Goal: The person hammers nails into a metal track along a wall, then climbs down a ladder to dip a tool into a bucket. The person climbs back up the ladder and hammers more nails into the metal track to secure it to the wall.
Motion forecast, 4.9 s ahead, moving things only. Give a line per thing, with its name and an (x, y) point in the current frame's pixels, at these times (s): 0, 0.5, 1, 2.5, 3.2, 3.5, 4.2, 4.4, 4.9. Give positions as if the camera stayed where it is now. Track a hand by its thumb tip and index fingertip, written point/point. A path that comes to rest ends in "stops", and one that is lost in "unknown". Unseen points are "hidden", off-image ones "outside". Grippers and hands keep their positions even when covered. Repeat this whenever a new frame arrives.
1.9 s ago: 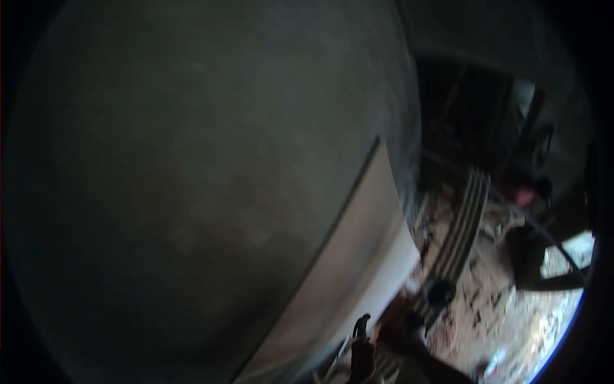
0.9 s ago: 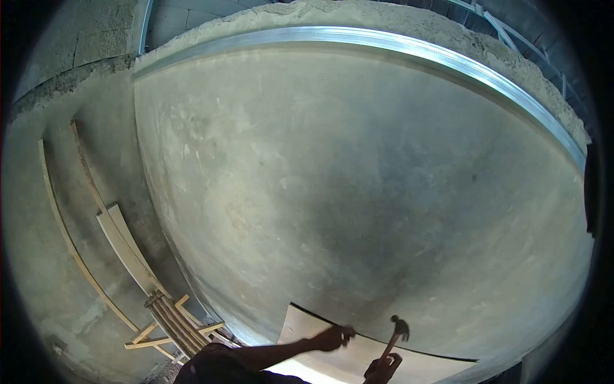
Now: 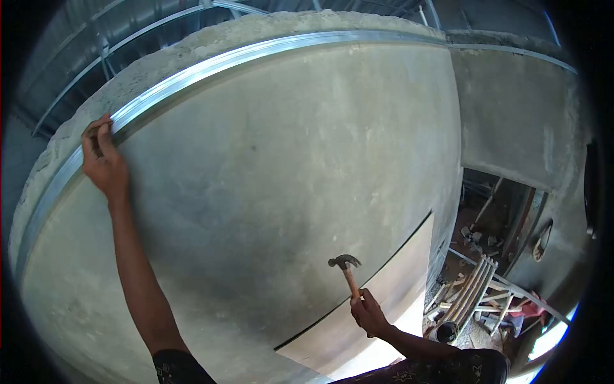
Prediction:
claw hammer with wooden handle: (353, 286) (351, 285) (327, 291) (107, 168) (104, 151) (117, 158) (100, 176) (85, 179) (90, 173)
small steel nail: hidden hidden hidden (85, 137) (85, 133) (85, 131) (61, 162) (63, 160) (63, 157)
left hand: (101, 124)/(104, 115) (71, 142)/(74, 135) (78, 149)/(80, 140) (82, 143)/(84, 134) (82, 147)/(87, 143) (83, 142)/(84, 133) (60, 169)/(63, 167) stops
right hand: (351, 297)/(352, 298) (346, 289)/(347, 291) (321, 307)/(326, 299) (116, 199)/(136, 188) (98, 189)/(120, 177) (120, 187)/(139, 178) (105, 202)/(125, 192) (91, 204)/(108, 193) (94, 198)/(112, 188)

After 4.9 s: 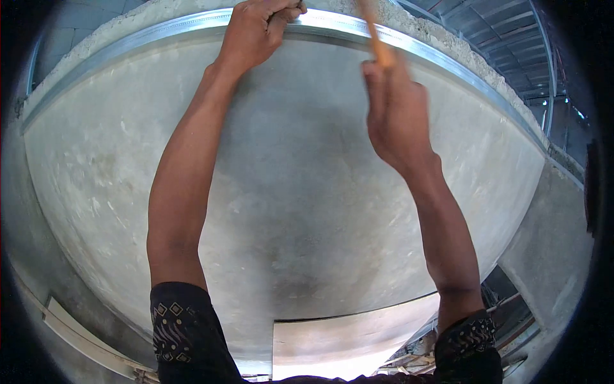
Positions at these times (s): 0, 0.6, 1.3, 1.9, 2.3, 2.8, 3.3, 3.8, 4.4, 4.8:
claw hammer with wooden handle: (381, 48) (443, 45) (376, 50) (370, 52) (417, 39) (373, 56) (360, 54) (416, 45) (359, 54) (377, 51)
right hand: (367, 66)/(377, 76) (380, 57)/(387, 55) (370, 61)/(379, 65) (366, 63)/(378, 71) (384, 51)/(392, 61) (364, 66)/(378, 77) (353, 70)/(366, 77) (375, 57)/(379, 60) (357, 67)/(369, 76) (368, 68)/(374, 75)

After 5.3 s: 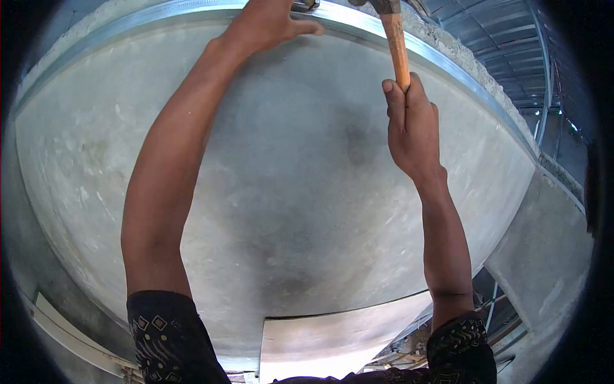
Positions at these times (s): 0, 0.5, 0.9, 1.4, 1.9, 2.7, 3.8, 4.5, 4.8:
claw hammer with wooden handle: (401, 67) (392, 61) (374, 58) (367, 56) (398, 54) (385, 61) (371, 64) (388, 64) (404, 56)
left hand: (317, 16)/(316, 5) (313, 19)/(310, 4) (312, 21)/outside (305, 19)/outside (296, 20)/outside (283, 17)/outside (282, 16)/outside (286, 17)/outside (299, 20)/outside
right hand: (386, 81)/(391, 92) (387, 73)/(375, 89) (359, 74)/(364, 84) (365, 71)/(369, 83) (370, 71)/(371, 76) (365, 78)/(369, 81) (353, 78)/(355, 90) (367, 77)/(366, 89) (389, 77)/(388, 91)

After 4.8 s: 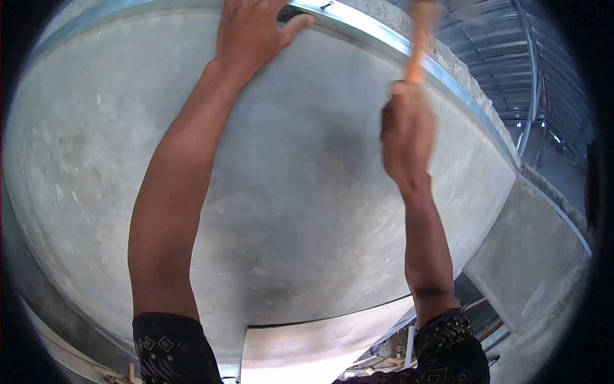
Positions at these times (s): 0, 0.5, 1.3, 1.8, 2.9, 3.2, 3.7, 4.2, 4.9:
claw hammer with wooden handle: (414, 69) (386, 79) (527, 154) (394, 80) (393, 71) (381, 67) (371, 66) (376, 67) (355, 300)
left hand: (306, 19)/outside (290, 16)/outside (289, 17)/outside (290, 14)/outside (290, 18)/outside (290, 17)/outside (309, 21)/outside stops
right hand: (398, 89)/(393, 103) (362, 90)/(361, 97) (468, 120)/(432, 128) (383, 91)/(373, 108) (370, 75)/(364, 88) (370, 76)/(366, 87) (359, 80)/(364, 96) (359, 78)/(359, 95) (355, 310)/(356, 314)

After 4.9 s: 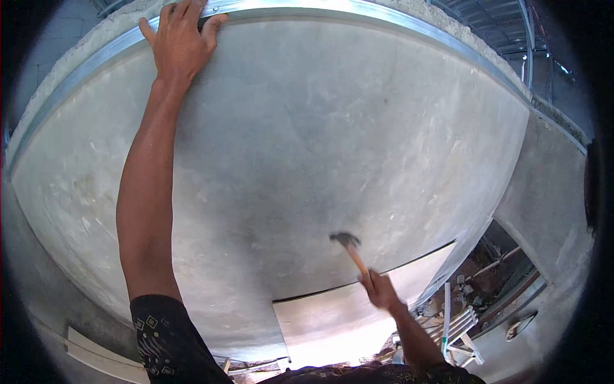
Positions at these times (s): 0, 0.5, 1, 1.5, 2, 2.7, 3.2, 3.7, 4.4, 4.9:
claw hammer with wooden handle: (360, 264) (368, 318) (358, 338) (294, 371) (299, 378) (320, 378) (324, 378) (317, 380) (318, 376) (320, 374)
small steel nail: hidden hidden hidden hidden hidden hidden (415, 355) (417, 355) (421, 370) (423, 381)
left hand: (216, 16)/outside (323, 168)/(318, 164) (372, 336)/(368, 332) (298, 373)/(300, 369) (300, 379)/(300, 374) (322, 379)/(319, 378) (326, 379)/(323, 378) (318, 381)/(316, 379) (319, 378)/(317, 376) (320, 374)/(321, 371)
right hand: (359, 274)/(363, 278) (365, 326)/(369, 331) (344, 354)/(344, 350) (347, 378)/(344, 380) (410, 363)/(410, 363) (405, 364)/(404, 366) (414, 358)/(411, 359) (415, 357)/(412, 358) (401, 364)/(401, 365) (420, 381)/(419, 381)

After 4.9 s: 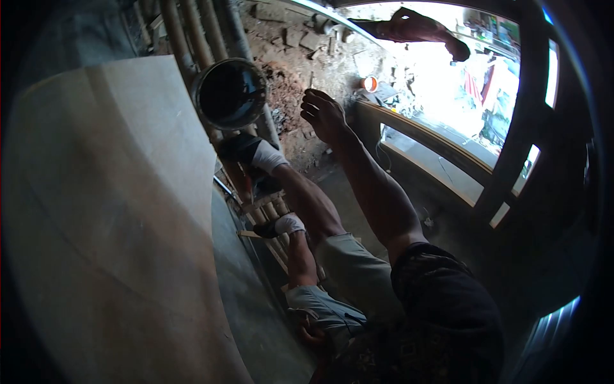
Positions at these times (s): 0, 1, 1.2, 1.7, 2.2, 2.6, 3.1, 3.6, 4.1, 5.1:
claw hammer with wooden handle: (307, 322) (307, 321) (306, 322) (307, 324) (309, 324) (310, 324) (310, 321) (312, 359) outside hidden
small steel nail: (311, 82) hidden hidden hidden hidden hidden hidden (189, 285) hidden hidden
left hand: (307, 322)/(301, 320) (308, 323)/(303, 319) (309, 323)/(304, 319) (309, 324)/(305, 320) (311, 326)/(306, 323) (313, 327)/(308, 323) (313, 323)/(309, 321) (290, 324)/(283, 321) outside outside
right hand: (308, 91)/(303, 87) (290, 118)/(283, 110) (254, 110)/(249, 101) (210, 97)/(212, 100) (206, 100)/(207, 101) (219, 103)/(219, 99) (229, 106)/(227, 85) (220, 311)/(183, 237) outside outside

